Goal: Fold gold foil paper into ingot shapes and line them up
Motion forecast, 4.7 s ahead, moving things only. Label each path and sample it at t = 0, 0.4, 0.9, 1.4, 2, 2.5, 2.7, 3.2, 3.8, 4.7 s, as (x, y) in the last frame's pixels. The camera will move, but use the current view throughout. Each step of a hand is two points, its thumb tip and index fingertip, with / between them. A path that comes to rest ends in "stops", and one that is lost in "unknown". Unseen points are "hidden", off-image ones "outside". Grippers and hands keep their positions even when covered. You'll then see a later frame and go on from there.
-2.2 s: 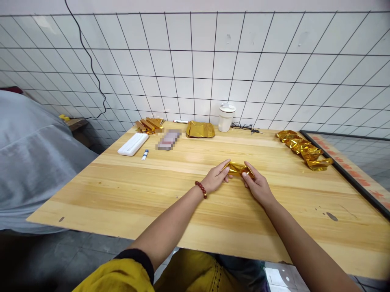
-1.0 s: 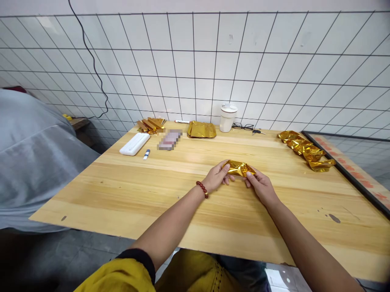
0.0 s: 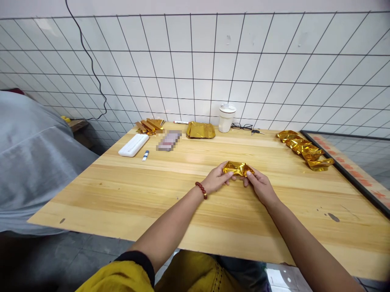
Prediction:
gold foil ingot: (237, 169) (237, 168) (238, 167) (236, 168) (236, 190) (234, 185) (240, 174) stops
left hand: (237, 173)/(236, 165) (237, 178)/(233, 160) (237, 176)/(233, 159) (230, 164)/(229, 161) (235, 172)/(233, 166) (227, 163)/(231, 164) (230, 166)/(227, 157) (232, 170)/(234, 167) (238, 177)/(237, 168) (231, 168)/(229, 160)
right hand: (246, 172)/(240, 167) (242, 176)/(239, 166) (245, 174)/(241, 167) (253, 170)/(248, 163) (242, 178)/(240, 168) (243, 183)/(239, 180) (248, 174)/(246, 171) (246, 175)/(245, 166) (247, 174)/(244, 168) (240, 185)/(244, 163)

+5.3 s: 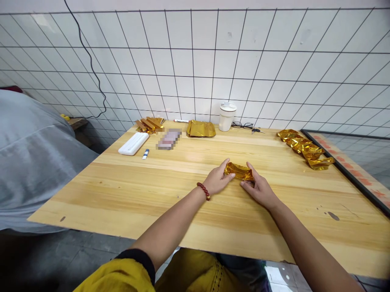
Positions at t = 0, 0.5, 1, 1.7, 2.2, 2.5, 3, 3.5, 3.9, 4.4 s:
gold foil ingot: (239, 172) (239, 172) (239, 172) (239, 172) (239, 171) (239, 172) (238, 172) (238, 171) (236, 167) (249, 168)
right hand: (242, 182)/(245, 162) (241, 182)/(245, 162) (241, 183)/(245, 162) (241, 183)/(245, 162) (241, 183)/(244, 163) (240, 183)/(244, 163) (240, 183)/(244, 163) (240, 184)/(244, 163) (243, 181)/(248, 159) (263, 165)/(262, 162)

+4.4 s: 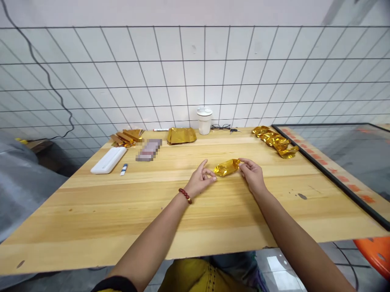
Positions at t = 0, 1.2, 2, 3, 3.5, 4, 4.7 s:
gold foil ingot: (227, 168) (233, 166) (217, 171) (273, 163) (299, 160) stops
left hand: (218, 179)/(207, 158) (218, 177)/(209, 160) (219, 178)/(214, 164) (218, 177)/(210, 159) (219, 177)/(211, 159) (219, 177)/(211, 160) (199, 165)/(202, 159)
right hand: (238, 163)/(238, 160) (245, 160)/(245, 163) (230, 168)/(231, 168) unknown

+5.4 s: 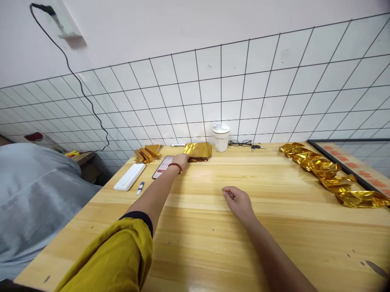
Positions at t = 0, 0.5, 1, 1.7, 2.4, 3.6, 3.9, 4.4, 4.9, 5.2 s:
gold foil sheet with beige back: (197, 149) (199, 149) (202, 149) (216, 177) (215, 175) (219, 183) (217, 183) (219, 182) (219, 184) (217, 189)
left hand: (188, 158)/(188, 160) (199, 160)/(203, 153) (199, 159)/(203, 158) (209, 173)/(207, 171) unknown
right hand: (225, 192)/(222, 192) (226, 193)/(221, 192) (226, 193)/(221, 191) (234, 173)/(234, 171) (226, 171)/(224, 163) (210, 186)/(212, 175) (211, 185)/(216, 174) (223, 177)/(233, 169) (226, 176)/(233, 169) (222, 187)/(230, 177)

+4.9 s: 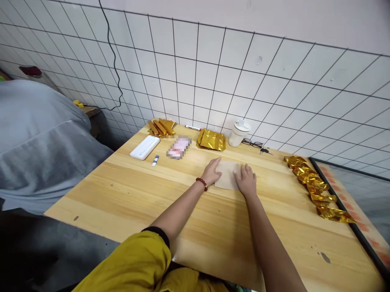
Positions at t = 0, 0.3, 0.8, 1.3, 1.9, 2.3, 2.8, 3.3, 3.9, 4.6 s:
gold foil sheet with beige back: (229, 175) (227, 179) (229, 182) (233, 184) (233, 183) (230, 180) (229, 179) (229, 179) (229, 179) (231, 181)
left hand: (221, 173)/(221, 157) (220, 179)/(221, 162) (232, 187)/(230, 175) (231, 189)/(233, 175) (232, 187)/(230, 176) (230, 184)/(230, 174) (229, 184)/(226, 174) (230, 186)/(221, 172) stops
right hand: (238, 171)/(243, 165) (232, 179)/(239, 172) (237, 180)/(240, 170) (221, 183)/(222, 172) (247, 181)/(253, 176) (230, 183)/(227, 175) (229, 183)/(227, 176) (229, 185)/(230, 177) (230, 185)/(234, 176) (238, 183)/(247, 177)

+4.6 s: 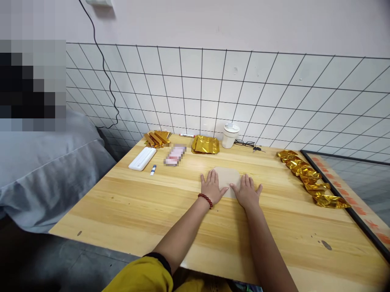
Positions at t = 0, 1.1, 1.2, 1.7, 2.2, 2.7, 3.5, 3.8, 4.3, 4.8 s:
gold foil sheet with beige back: (227, 182) (226, 180) (226, 181) (226, 183) (226, 182) (226, 181) (218, 178) (219, 179) (222, 178) (227, 181)
left hand: (227, 187)/(218, 173) (223, 187)/(218, 174) (222, 187)/(217, 174) (224, 184)/(219, 174) (215, 177)/(214, 171) (232, 191)/(227, 189) (227, 186)/(219, 176) (226, 191)/(235, 188) (232, 192)/(232, 192) (225, 183)/(223, 185)
right hand: (233, 182)/(242, 176) (220, 188)/(222, 178) (221, 187)/(223, 177) (231, 184)/(234, 175) (234, 183)/(235, 176) (237, 182)/(239, 176) (232, 183)/(231, 190) (232, 185)/(229, 179) (235, 180)/(232, 179) (236, 181)/(235, 190)

